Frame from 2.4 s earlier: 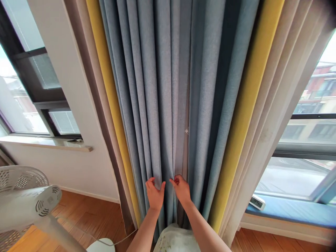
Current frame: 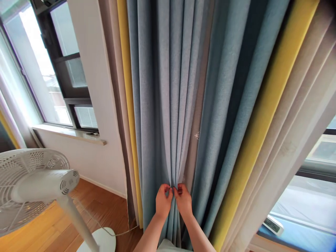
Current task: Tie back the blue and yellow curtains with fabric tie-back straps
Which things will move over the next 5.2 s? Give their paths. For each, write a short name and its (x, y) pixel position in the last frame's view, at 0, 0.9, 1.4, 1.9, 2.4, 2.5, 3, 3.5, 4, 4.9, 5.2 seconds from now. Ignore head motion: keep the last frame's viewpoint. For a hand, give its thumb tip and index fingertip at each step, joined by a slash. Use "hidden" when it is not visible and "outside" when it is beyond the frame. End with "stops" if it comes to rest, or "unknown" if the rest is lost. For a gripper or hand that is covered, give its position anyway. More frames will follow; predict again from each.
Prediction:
left hand: (170, 188)/(170, 188) (150, 183)/(142, 178) (170, 187)/(169, 187) (155, 185)/(147, 179) (166, 184)/(166, 186) (168, 185)/(169, 186) (149, 179)/(142, 174) unknown
right hand: (175, 187)/(176, 187) (175, 187)/(176, 188) (174, 185)/(175, 185) (175, 185)/(176, 184) (174, 183)/(175, 183) (173, 183)/(175, 183) (173, 184)/(175, 182) (172, 183)/(173, 181) (170, 185)/(169, 181) (173, 186)/(169, 184) (170, 186)/(168, 185)

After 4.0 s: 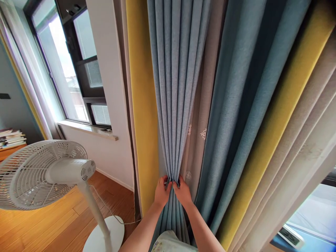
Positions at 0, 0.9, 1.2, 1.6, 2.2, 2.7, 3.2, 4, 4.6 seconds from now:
left hand: (170, 182)/(169, 178) (171, 183)/(171, 182) (173, 186)/(173, 185) (161, 178)/(162, 173) (158, 171)/(157, 174) (165, 177)/(164, 175) (166, 186)/(168, 183) (149, 172)/(148, 175) (163, 187)/(167, 183)
right hand: (175, 181)/(175, 177) (178, 183)/(175, 181) (175, 182)/(174, 181) (176, 180)/(177, 180) (174, 178)/(174, 177) (174, 179)/(175, 178) (166, 176)/(170, 176) stops

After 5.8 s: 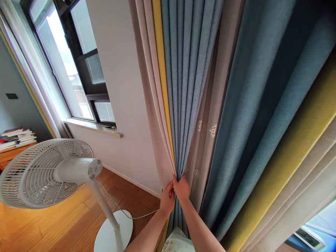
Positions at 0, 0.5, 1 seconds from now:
left hand: (173, 188)/(175, 180) (176, 176)/(163, 164) (179, 182)/(170, 168)
right hand: (175, 174)/(179, 173) (172, 184)/(173, 176) (171, 186)/(170, 178)

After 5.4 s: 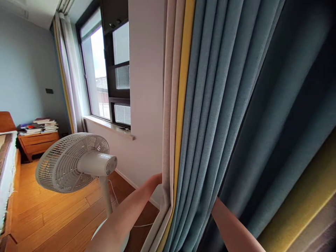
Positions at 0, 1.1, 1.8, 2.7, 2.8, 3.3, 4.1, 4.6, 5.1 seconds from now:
blue, yellow and beige curtain: hidden (189, 131) (197, 137) (195, 129) (193, 129) (189, 130) (188, 135) stops
yellow fabric tie-back strap: hidden (223, 217) (176, 187) (188, 211) (187, 207) (183, 200) (180, 197) (179, 191) (179, 192)

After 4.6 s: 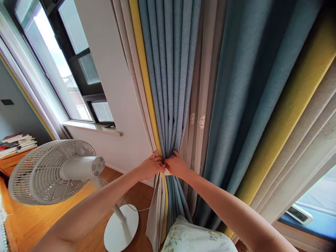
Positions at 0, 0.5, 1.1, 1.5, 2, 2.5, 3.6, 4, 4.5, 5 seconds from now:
blue, yellow and beige curtain: (166, 119) (165, 118) (166, 116) (166, 114) (165, 109) (167, 113) (164, 108) (162, 104) (163, 109) (165, 111)
yellow fabric tie-back strap: (167, 173) (167, 173) (168, 174) (168, 174) (168, 172) (169, 167) (167, 164) (163, 160) (166, 163) (167, 162)
left hand: (161, 169)/(163, 171) (164, 169)/(163, 167) (168, 169)/(165, 163) (168, 168)/(166, 163) (168, 165)/(167, 167) (169, 173)/(171, 174) (162, 169)/(163, 169) (164, 159)/(162, 153) (165, 161)/(164, 157) (197, 176)/(195, 168)
right hand: (166, 165)/(166, 166) (166, 164)/(167, 168) (166, 163)/(165, 163) (167, 163)/(166, 166) (169, 164)/(166, 162) (169, 164)/(168, 167) (174, 163)/(171, 162) (168, 158)/(166, 155) (168, 159)/(168, 160) (213, 191)/(208, 190)

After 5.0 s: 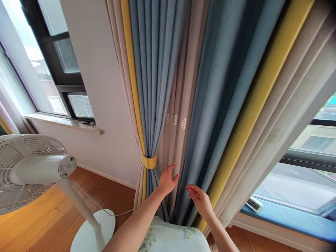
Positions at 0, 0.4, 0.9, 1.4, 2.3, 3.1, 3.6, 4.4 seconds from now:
blue, yellow and beige curtain: (231, 122) (233, 114) (241, 116) (240, 119) (243, 119) (245, 116) (243, 118) (242, 120)
left hand: (177, 175)/(176, 168) (196, 162)/(194, 161) (202, 174)/(202, 171) (200, 181)/(199, 175) (207, 177)/(208, 174) (208, 174)/(213, 173) (208, 177)/(206, 173) (216, 182)/(214, 176)
right hand: (190, 189)/(186, 188) (211, 187)/(206, 186) (224, 181)/(221, 178) (224, 186)/(219, 182) (214, 184)/(215, 184) (209, 177)/(210, 177) (208, 178)/(208, 177) (215, 186)/(216, 184)

